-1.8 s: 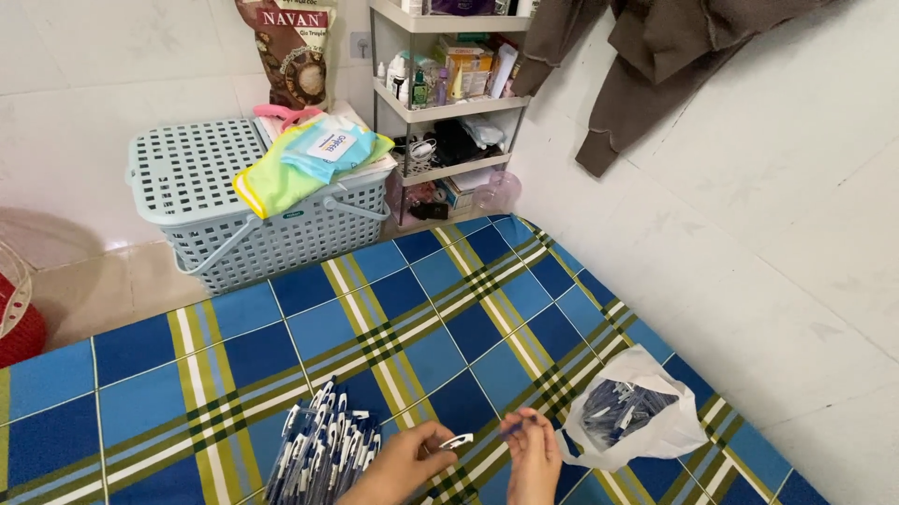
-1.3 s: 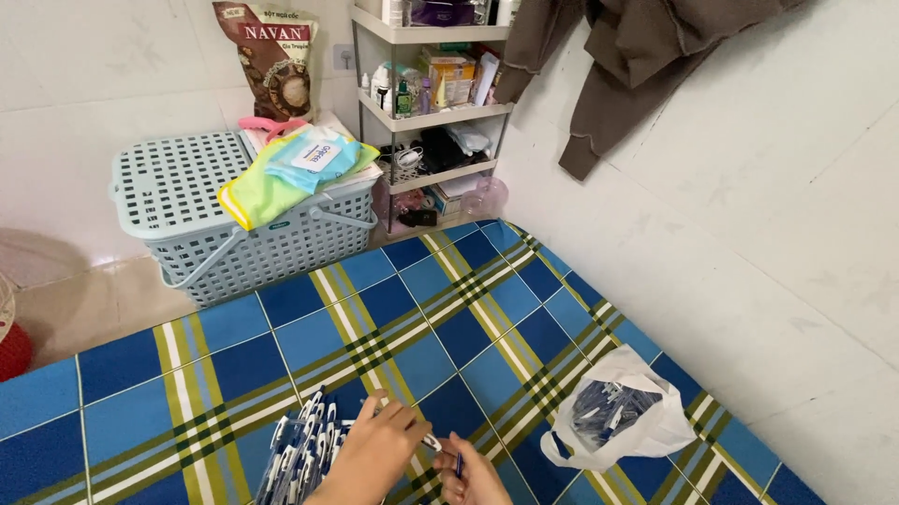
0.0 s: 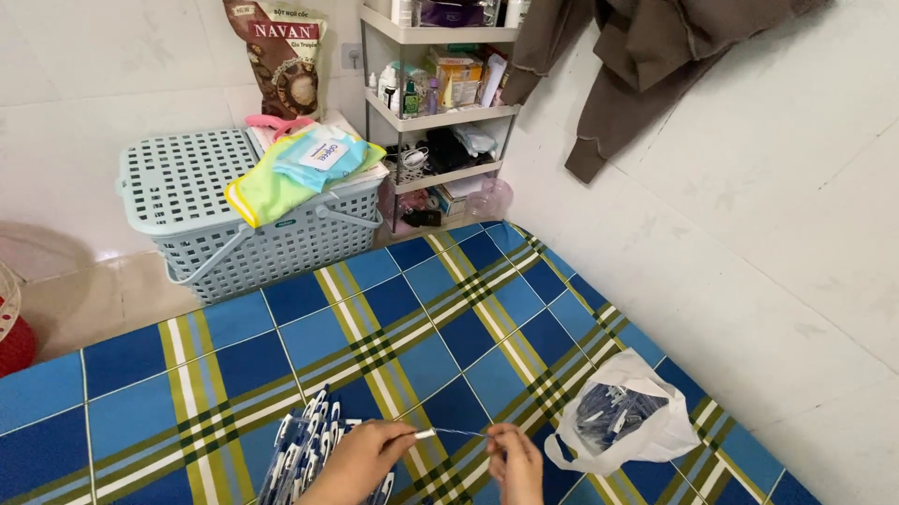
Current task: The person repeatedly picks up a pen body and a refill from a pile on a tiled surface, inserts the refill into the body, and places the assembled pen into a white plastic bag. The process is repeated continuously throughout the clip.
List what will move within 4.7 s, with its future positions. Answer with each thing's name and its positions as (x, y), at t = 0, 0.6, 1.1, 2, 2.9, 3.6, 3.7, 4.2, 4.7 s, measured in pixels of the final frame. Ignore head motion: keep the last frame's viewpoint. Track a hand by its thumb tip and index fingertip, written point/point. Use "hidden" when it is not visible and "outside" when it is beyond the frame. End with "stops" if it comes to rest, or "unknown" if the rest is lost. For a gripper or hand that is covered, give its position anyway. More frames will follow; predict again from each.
clear pen with white clip: (413, 438) (428, 447) (442, 462) hidden hidden hidden hidden hidden hidden
clear pen with white clip: hidden hidden hidden hidden (441, 435) (450, 451) (452, 451) (431, 461) (414, 445)
left hand: (412, 439)/(419, 439) (424, 449)/(431, 442) (439, 465)/(444, 459) (364, 475)/(356, 468) (440, 427)/(448, 441) (453, 457)/(446, 461) (448, 451)/(447, 469) (428, 472)/(433, 459) (406, 446)/(416, 443)
right hand: (500, 431)/(489, 431) (492, 423)/(469, 418) (499, 417)/(469, 404) (584, 428)/(576, 424) (438, 474)/(422, 463) (485, 423)/(470, 425) (491, 423)/(475, 420) (474, 459)/(460, 450) (454, 454)/(453, 471)

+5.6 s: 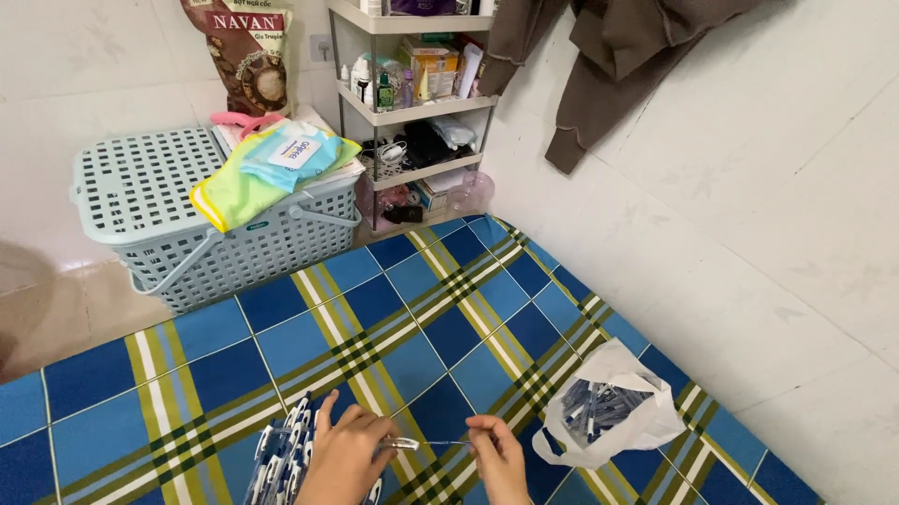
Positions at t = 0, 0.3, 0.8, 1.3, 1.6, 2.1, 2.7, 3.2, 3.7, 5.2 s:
clear pen with white clip: (391, 443) (395, 447) (424, 462) (436, 467) (444, 470) (449, 467) (432, 477) hidden hidden hidden
clear pen with white clip: hidden hidden hidden hidden hidden hidden hidden hidden (575, 423) (424, 449)
left hand: (390, 451)/(393, 449) (396, 456)/(398, 448) (426, 473)/(425, 462) (443, 476)/(435, 465) (448, 480)/(444, 468) (452, 480)/(443, 469) (431, 495)/(426, 476) (345, 492)/(337, 447) (369, 470)/(357, 435) (414, 452)/(423, 451)
right hand: (477, 423)/(468, 421) (476, 432)/(467, 427) (482, 429)/(485, 388) (500, 428)/(500, 386) (491, 425)/(487, 404) (464, 436)/(458, 426) (465, 425)/(473, 481) (591, 409)/(621, 402) (573, 429)/(578, 426) (443, 449)/(435, 465)

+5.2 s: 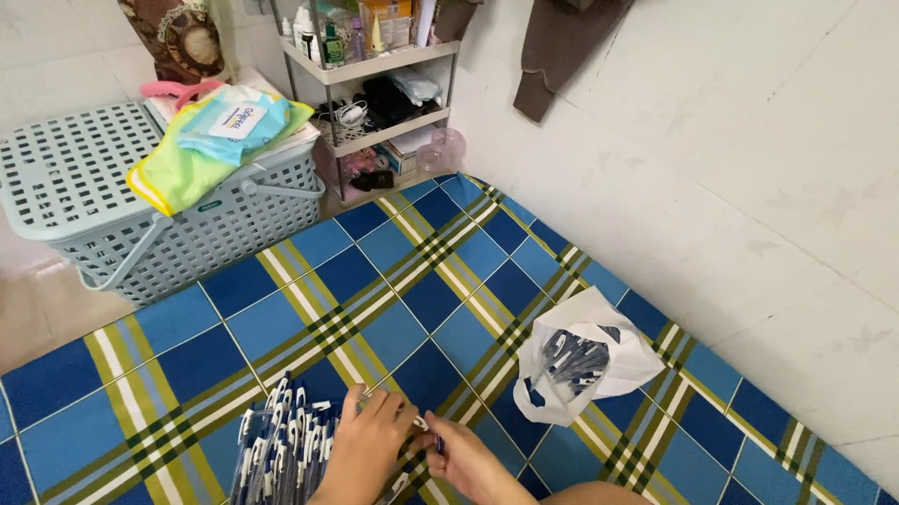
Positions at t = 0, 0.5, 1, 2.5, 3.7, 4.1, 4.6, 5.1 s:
clear pen with white clip: (409, 417) (397, 404) (397, 395) (417, 421) hidden hidden hidden hidden
clear pen with white clip: hidden hidden hidden hidden hidden hidden (469, 395) (437, 432)
thin blue pen refill: hidden (442, 397) (461, 389) hidden hidden hidden hidden hidden
left hand: (398, 421)/(408, 419) (390, 409)/(395, 401) (387, 393)/(405, 401) (420, 431)/(417, 424) (326, 454)/(322, 440) (342, 431)/(316, 425) (423, 404)/(430, 399) (446, 439)/(435, 428)
right hand: (429, 412)/(422, 430) (477, 386)/(461, 386) (488, 385)/(480, 387) (480, 380)/(449, 385) (542, 368)/(545, 353) (526, 371)/(527, 370) (484, 426)/(476, 432) (448, 403)/(446, 412)

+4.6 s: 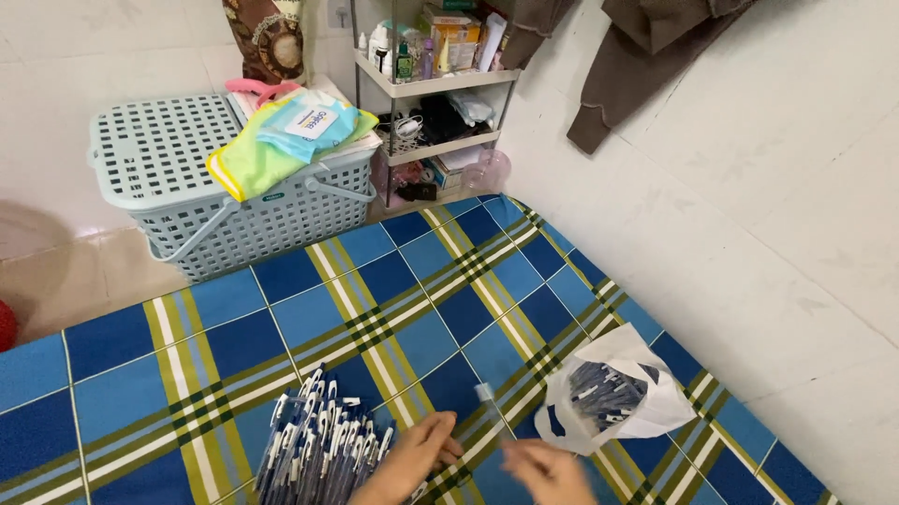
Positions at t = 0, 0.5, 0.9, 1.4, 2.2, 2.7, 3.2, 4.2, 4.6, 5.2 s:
clear pen with white clip: (496, 417) (460, 449) (459, 443) (437, 435) (399, 402) (406, 397) (414, 413) (446, 440) (448, 443) (439, 451)
thin blue pen refill: hidden hidden hidden hidden (451, 428) (456, 423) (482, 409) (475, 427) hidden hidden
left hand: (450, 418)/(455, 414) (469, 458)/(459, 444) (460, 446)/(463, 451) (424, 443)/(442, 436) (398, 409)/(413, 405) (404, 393)/(414, 381) (417, 421)/(423, 408) (450, 446)/(451, 436) (447, 448)/(448, 439) (432, 464)/(436, 454)
right hand: (508, 450)/(498, 456) (475, 421)/(471, 430) (497, 407)/(479, 409) (485, 431)/(466, 428) (475, 426)/(468, 426) (484, 418)/(478, 416) (525, 402)/(505, 396) (494, 413)/(474, 409) (473, 419)/(459, 418) (479, 408)/(478, 467)

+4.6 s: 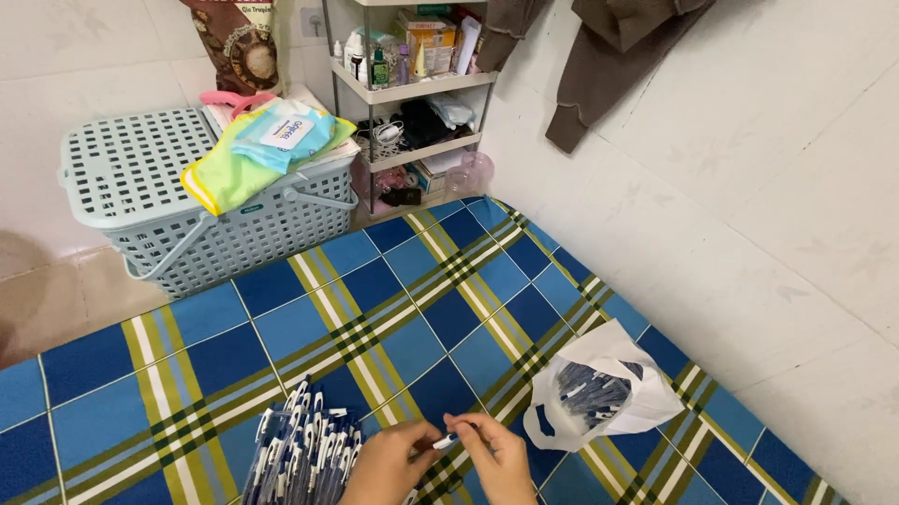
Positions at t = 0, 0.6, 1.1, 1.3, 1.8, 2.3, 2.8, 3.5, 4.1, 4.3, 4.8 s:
clear pen with white clip: hidden hidden hidden hidden hidden (431, 426) (443, 436) (447, 440) (429, 434) (421, 437) (402, 430)
thin blue pen refill: hidden hidden hidden hidden hidden hidden hidden (489, 416) (473, 422) (469, 424) (459, 428)
left hand: (437, 451)/(438, 443) (423, 468)/(426, 458) (351, 449)/(336, 416) (364, 429)/(343, 415) (425, 426)/(432, 432) (435, 442)/(435, 420) (443, 442)/(445, 443) (440, 437)/(446, 463) (425, 440)/(427, 429) (405, 442)/(419, 427) (396, 440)/(408, 423)
right hand: (461, 421)/(448, 421) (467, 409)/(468, 469) (544, 417)/(571, 390) (558, 421)/(564, 414) (507, 446)/(498, 431) (442, 445)/(437, 435) (471, 411)/(453, 412) (535, 394)/(522, 389) (470, 423)/(458, 425) (455, 425)/(429, 442) (488, 420)/(475, 428)

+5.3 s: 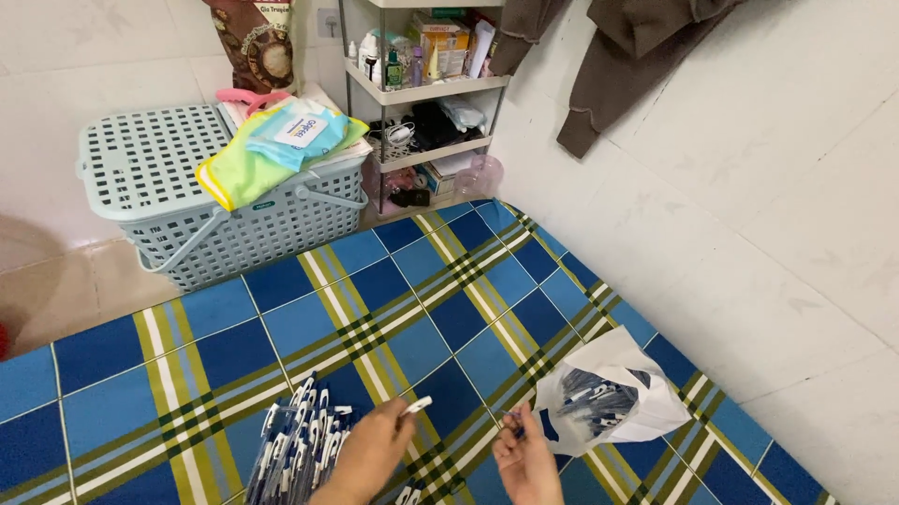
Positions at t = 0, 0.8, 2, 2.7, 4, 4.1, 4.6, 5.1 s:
clear pen with white clip: (409, 411) (440, 429) (446, 424) (458, 432) (405, 434) hidden hidden hidden
clear pen with white clip: hidden hidden hidden hidden hidden hidden (525, 452) (452, 426)
left hand: (413, 417)/(411, 429) (452, 433)/(451, 437) (455, 425)/(457, 422) (459, 431)/(467, 433) (405, 449)/(402, 450) (368, 436)/(366, 428) (446, 425)/(446, 437) (444, 445)/(457, 435)
right hand: (528, 406)/(515, 411) (524, 398)/(510, 413) (520, 394)/(509, 391) (495, 399)/(475, 399) (555, 401)/(554, 393) (549, 418)/(562, 394) (501, 455)/(514, 445) (469, 426)/(465, 426)

